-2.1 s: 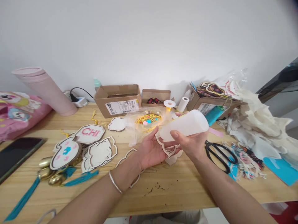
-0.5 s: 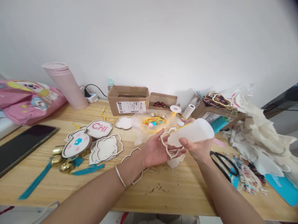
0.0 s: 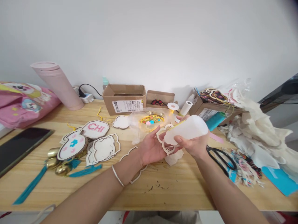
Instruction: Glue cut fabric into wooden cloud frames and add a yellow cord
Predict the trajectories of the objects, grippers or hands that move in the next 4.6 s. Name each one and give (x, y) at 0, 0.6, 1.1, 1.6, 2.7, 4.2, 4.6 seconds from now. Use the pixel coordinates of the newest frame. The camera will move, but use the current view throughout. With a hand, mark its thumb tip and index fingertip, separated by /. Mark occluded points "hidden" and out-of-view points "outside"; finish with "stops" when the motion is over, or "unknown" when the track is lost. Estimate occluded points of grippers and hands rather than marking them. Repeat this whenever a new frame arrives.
white glue bottle with yellow label: (186, 130) (218, 120) (213, 127) (211, 127) (208, 131) (221, 122) (213, 118)
carved wooden cloud frame: (169, 139) (167, 137) (170, 140) (170, 139) (166, 135) stops
left hand: (161, 126)/(178, 128) (159, 123)/(175, 129) (163, 125)/(179, 132) (163, 125)/(178, 133) (158, 123)/(173, 126) (156, 123)/(170, 125) (157, 124)/(169, 123)
right hand: (173, 135)/(180, 122) (211, 117)/(210, 118) (197, 126)/(202, 126) (197, 127)/(203, 126) (189, 129)/(200, 122) (222, 119)/(219, 115) (221, 103)/(214, 109)

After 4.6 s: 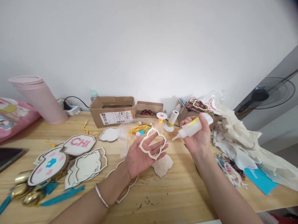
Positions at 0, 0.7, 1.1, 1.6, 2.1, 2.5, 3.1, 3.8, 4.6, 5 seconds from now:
white glue bottle with yellow label: (194, 126) (176, 112) (179, 116) (172, 121) (176, 118) (171, 122) (176, 117) (179, 115) (176, 116) (174, 118)
carved wooden cloud frame: (153, 144) (151, 143) (155, 146) (155, 148) stops
left hand: (145, 135)/(157, 133) (142, 133)/(157, 133) (146, 136)/(161, 136) (145, 135)/(162, 136) (145, 134)/(162, 136) (145, 134)/(164, 136) stops
right hand: (198, 114)/(195, 118) (169, 105)/(169, 111) (172, 106)/(172, 115) (164, 112)/(167, 117) (165, 111)/(169, 118) (159, 119)/(163, 121) (166, 112)/(166, 119) (171, 106)/(175, 112) (166, 109)/(171, 118) (162, 112)/(168, 120)

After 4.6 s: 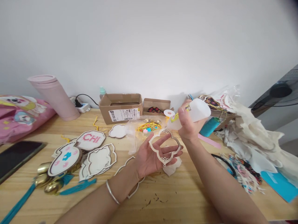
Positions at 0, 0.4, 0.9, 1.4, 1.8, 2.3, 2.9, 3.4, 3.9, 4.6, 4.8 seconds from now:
white glue bottle with yellow label: (189, 114) (187, 116) (187, 116) (182, 120) (186, 116) (186, 118) (201, 114) (197, 117) (199, 117) stops
carved wooden cloud frame: (164, 147) (165, 147) (165, 147) (164, 147) (164, 147) (164, 147) (159, 140) (161, 142) (159, 141) (157, 140) (156, 139)
left hand: (154, 133)/(172, 136) (154, 132)/(173, 135) (154, 132)/(172, 135) (154, 132)/(172, 135) (154, 132)/(173, 135) (153, 132)/(172, 135) (146, 129)/(165, 129) (148, 130)/(167, 132) (147, 129)/(166, 129) stops
right hand: (178, 105)/(182, 115) (173, 109)/(179, 118) (175, 109)/(179, 116) (171, 116)/(173, 118) (174, 114)/(177, 116) (174, 112)/(176, 115) (194, 107)/(191, 113) (185, 111)/(184, 116) (186, 114)/(187, 118) (186, 118)/(186, 118) (185, 120)/(185, 119)

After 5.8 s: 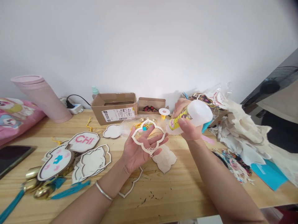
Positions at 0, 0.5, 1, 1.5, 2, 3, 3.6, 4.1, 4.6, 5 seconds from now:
white glue bottle with yellow label: (190, 117) (186, 119) (182, 123) (186, 119) (185, 119) (180, 124) (181, 123) (178, 125) (172, 130) (174, 127)
right hand: (177, 122)/(177, 118) (173, 122)/(175, 120) (170, 126)/(172, 123) (174, 122)/(175, 117) (171, 125)/(173, 120) (166, 130)/(170, 126) (167, 129)/(171, 125) (164, 133)/(168, 129) (158, 139)/(161, 135) (160, 137)/(163, 133)

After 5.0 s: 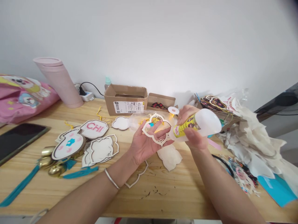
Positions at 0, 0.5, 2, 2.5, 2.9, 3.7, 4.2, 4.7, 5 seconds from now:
white glue bottle with yellow label: (196, 125) (190, 129) (191, 117) (176, 116) (177, 119) (175, 120) (173, 121) (177, 122) (175, 125)
carved wooden cloud frame: (157, 129) (156, 128) (157, 128) (157, 130) (160, 135) (159, 135) (159, 135) (159, 134) (156, 130)
left hand: (147, 120)/(163, 121) (146, 119)/(163, 120) (147, 121)/(162, 120) (150, 122)/(164, 120) (154, 123)/(168, 121) (153, 122)/(168, 122) (153, 123)/(168, 122) (153, 122)/(168, 123) (150, 121)/(165, 120)
right hand: (181, 133)/(181, 130) (176, 135)/(174, 131) (197, 112)/(185, 115) (170, 106)/(167, 111) (162, 113)/(166, 120) (162, 118)/(162, 121) (159, 121)/(163, 123) (164, 120)/(166, 123) (162, 126)/(164, 127)

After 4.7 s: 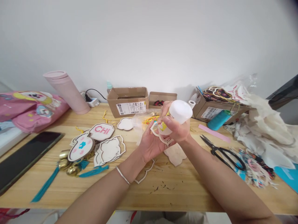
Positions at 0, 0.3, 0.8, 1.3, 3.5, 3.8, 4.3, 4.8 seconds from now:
white glue bottle with yellow label: (174, 117) (172, 120) (173, 119) (172, 120) (216, 118) stops
carved wooden cloud frame: (162, 131) (158, 127) (159, 129) (158, 128) (161, 126) (166, 125) (173, 144) (183, 151)
left hand: (154, 120)/(170, 119) (152, 119)/(167, 117) (153, 119)/(169, 117) (152, 118)/(168, 117) (152, 118)/(162, 118) (168, 130)/(158, 117) (178, 147)/(161, 131) (179, 163)/(173, 139)
right hand: (161, 116)/(165, 119) (160, 122)/(164, 123) (161, 122)/(164, 122) (162, 125)/(164, 123) (194, 123)/(195, 126) (184, 142)/(184, 124) (176, 156)/(179, 139) (194, 166)/(190, 144)

